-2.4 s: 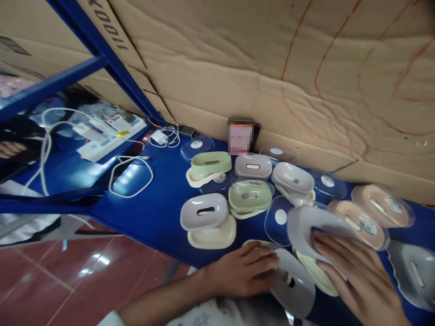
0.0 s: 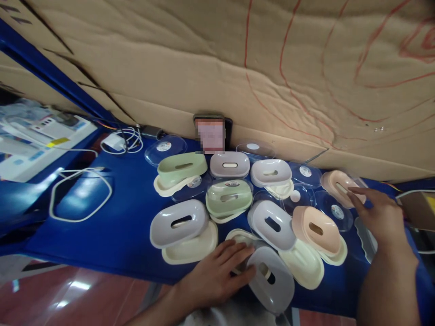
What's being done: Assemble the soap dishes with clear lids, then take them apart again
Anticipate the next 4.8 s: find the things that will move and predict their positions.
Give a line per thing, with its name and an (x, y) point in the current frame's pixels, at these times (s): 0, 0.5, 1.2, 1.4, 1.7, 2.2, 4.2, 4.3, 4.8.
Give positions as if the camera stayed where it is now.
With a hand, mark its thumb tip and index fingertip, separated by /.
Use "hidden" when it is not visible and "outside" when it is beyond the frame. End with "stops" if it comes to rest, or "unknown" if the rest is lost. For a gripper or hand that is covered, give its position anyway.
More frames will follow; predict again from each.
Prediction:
gray-lavender slotted soap tray: (271, 279) (269, 281) (258, 240) (255, 190) (240, 161) (220, 164) stops
gray slotted soap tray: (366, 239) (366, 239) (366, 239) (366, 239) (366, 239) hidden (291, 167) stops
peach slotted soap tray: (317, 230) (317, 230) (317, 230) (317, 230) (317, 230) (317, 230) (324, 253) (323, 255) (335, 248)
peach slotted soap tray: (342, 187) (341, 184) (305, 197) stops
cream soap dish base: (303, 264) (303, 264) (303, 264) (303, 264) (303, 264) (303, 264) (284, 272) (282, 275) (286, 283)
cream soap dish base: (239, 240) (239, 240) (239, 240) (239, 240) (239, 240) (239, 240) hidden (243, 165) (246, 165)
cream soap dish base: (336, 255) (336, 255) (336, 255) (336, 255) (336, 255) (336, 255) (339, 298) (338, 297) (315, 271)
clear lid with sticker: (353, 187) (363, 193) stops
left hand: (243, 273)/(254, 267) (242, 274)/(253, 266) (232, 252)/(235, 239) (236, 210)/(238, 198) (242, 211)/(250, 195) (279, 295)/(263, 218) unknown
right hand: (348, 193)/(349, 188) (350, 192)/(346, 185) (346, 197)/(348, 189) (335, 196)/(336, 187) (348, 220)/(361, 205) unknown

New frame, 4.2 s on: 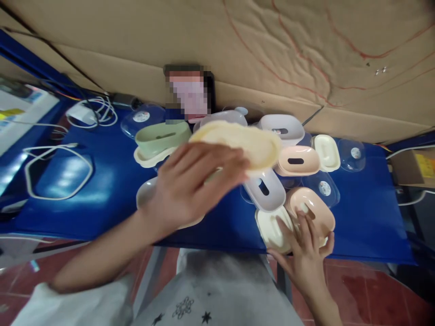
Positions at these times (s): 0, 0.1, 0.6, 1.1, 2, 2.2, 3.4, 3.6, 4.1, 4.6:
lavender slotted soap tray: (147, 193) (147, 193) (147, 193) (147, 193) (165, 190) (164, 191) (203, 217) (215, 220) (220, 214) (216, 212)
lavender slotted soap tray: (265, 189) (265, 189) (265, 189) (265, 189) (265, 189) (265, 189) (265, 189) (264, 186) (297, 212) (281, 206)
peach slotted soap tray: (312, 209) (311, 211) (323, 205) (336, 213) (285, 117) stops
cream soap dish base: (190, 220) (190, 220) (190, 220) (190, 220) (181, 214) (182, 215) (210, 217) (220, 220) (224, 217) (226, 214)
cream soap dish base: (274, 228) (272, 230) (274, 236) (258, 181) (228, 123) stops
cream soap dish base: (322, 243) (321, 242) (303, 225) (317, 230) (269, 136) stops
clear lid with sticker: (247, 187) (247, 187) (247, 187) (247, 187) (247, 187) (247, 187) (247, 187) (247, 187) (247, 187) (237, 195)
right hand: (273, 240)/(281, 220) (270, 244)/(277, 222) (301, 236)/(309, 219) (321, 242)/(326, 235) (291, 153)/(296, 128) (300, 155)/(309, 127) (236, 225)/(230, 212) (263, 214)/(261, 200) (285, 230)/(287, 218) unknown

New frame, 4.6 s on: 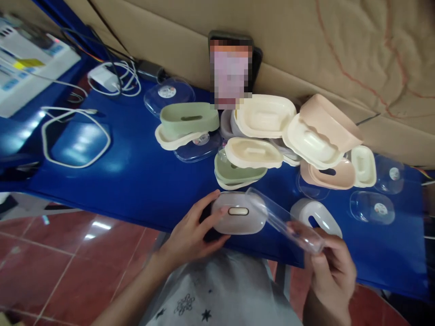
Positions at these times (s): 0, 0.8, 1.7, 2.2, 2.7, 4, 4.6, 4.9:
lavender slotted soap tray: (239, 213) (242, 213) (272, 217) (169, 205) (154, 184) stops
lavender slotted soap tray: (317, 220) (317, 220) (326, 236) (289, 219) (287, 216) (273, 195) (276, 194) (258, 216)
peach slotted soap tray: (328, 173) (328, 173) (328, 173) (328, 173) (333, 174) (344, 195) stops
cream soap dish base: (364, 166) (364, 166) (364, 166) (364, 166) (364, 166) (358, 235) (255, 227) (257, 216)
clear lid with sticker: (260, 200) (242, 211) (273, 216) (166, 205) (150, 183) stops
left hand: (223, 229)/(228, 206) (228, 231)/(233, 209) (256, 230)/(264, 215) (164, 221)/(158, 204) (251, 231)/(267, 225) (253, 207)/(261, 199) (233, 237)/(241, 230) (233, 226)/(244, 220)

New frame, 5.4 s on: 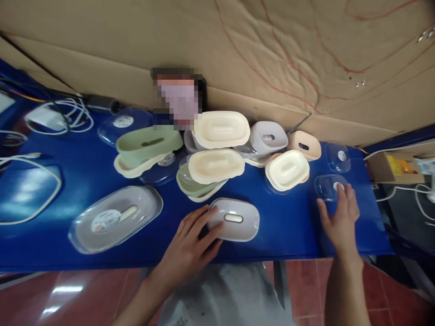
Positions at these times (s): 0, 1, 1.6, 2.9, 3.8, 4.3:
lavender slotted soap tray: (234, 219) (238, 228) (8, 204) (64, 193) stops
green slotted soap tray: (150, 143) (150, 143) (150, 143) (150, 143) (205, 200) (232, 214)
cream soap dish base: (137, 166) (137, 166) (137, 166) (210, 219) (233, 229) (231, 215)
clear lid with sticker: (331, 187) (239, 226) outside (56, 191) stops
left hand: (217, 236)/(225, 226) (221, 244)/(232, 212) (42, 220)/outside (190, 255)/(212, 254) (181, 234)/(194, 221) (220, 235)/(226, 229)
right hand: (315, 205)/(326, 189) (247, 245)/(237, 233) (238, 239)/(224, 227) (238, 252)/(231, 245) (259, 239)/(277, 234) (251, 232)/(239, 224)

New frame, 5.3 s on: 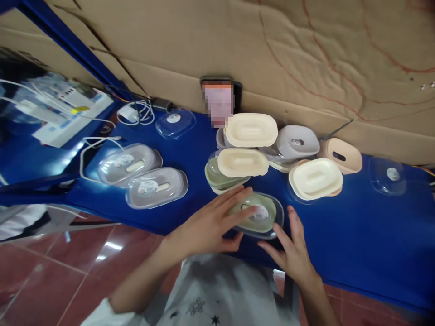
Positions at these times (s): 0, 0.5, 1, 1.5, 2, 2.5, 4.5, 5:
green slotted soap tray: (254, 214) (256, 213) (262, 215) (261, 218) (263, 218) (249, 220) (189, 150) (189, 150)
cream soap dish base: (243, 162) (243, 162) (243, 162) (243, 162) (243, 162) (243, 162) (243, 162) (246, 211)
clear lid with sticker: (257, 216) (259, 213) (263, 215) (262, 218) (264, 219) (250, 220) (189, 148) (189, 148)
left hand: (235, 231)/(258, 213) (247, 231)/(263, 208) (251, 233)/(270, 215) (252, 235)/(269, 218) (255, 236)/(271, 218) (240, 240)/(254, 218) unknown
right hand: (264, 239)/(274, 228) (265, 235)/(267, 220) (270, 236)/(271, 224) (271, 238)/(272, 228) (272, 237)/(273, 226) (272, 237)/(274, 220) (259, 239)/(275, 216) (259, 231)/(249, 213)

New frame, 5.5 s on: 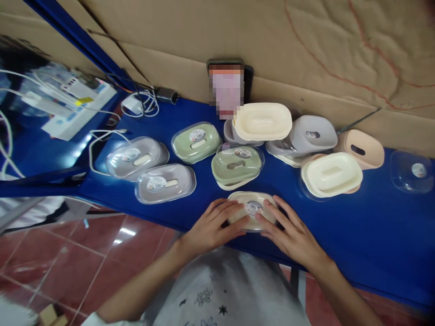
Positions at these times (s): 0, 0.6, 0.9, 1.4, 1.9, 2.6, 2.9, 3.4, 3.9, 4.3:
green slotted soap tray: (236, 167) (236, 167) (236, 167) (235, 172) (254, 218) (254, 220) (247, 215) (254, 231) (254, 231) (257, 233)
cream soap dish base: (232, 185) (232, 185) (232, 185) (232, 185) (232, 185) (235, 178) (222, 188) (218, 195) stops
clear lid with sticker: (254, 210) (252, 212) (268, 202) (282, 182) (282, 182) (282, 182) (282, 182) (282, 182) (288, 201) (260, 233)
left hand: (240, 229)/(247, 219) (239, 233)/(245, 216) (237, 224)/(243, 212) (222, 193)/(223, 184) (236, 238)/(241, 234) (227, 202)/(229, 190) (210, 206)/(215, 201) (204, 214)/(209, 209) (208, 222)/(216, 211) (243, 247)/(251, 228)
right hand: (265, 230)/(254, 215) (265, 235)/(257, 220) (279, 224)/(277, 206) (262, 237)/(258, 225) (287, 226)/(281, 206) (267, 240)/(261, 223) (261, 234)/(257, 216) (288, 227)/(280, 209) (294, 223)/(294, 206) (270, 255)/(260, 245)

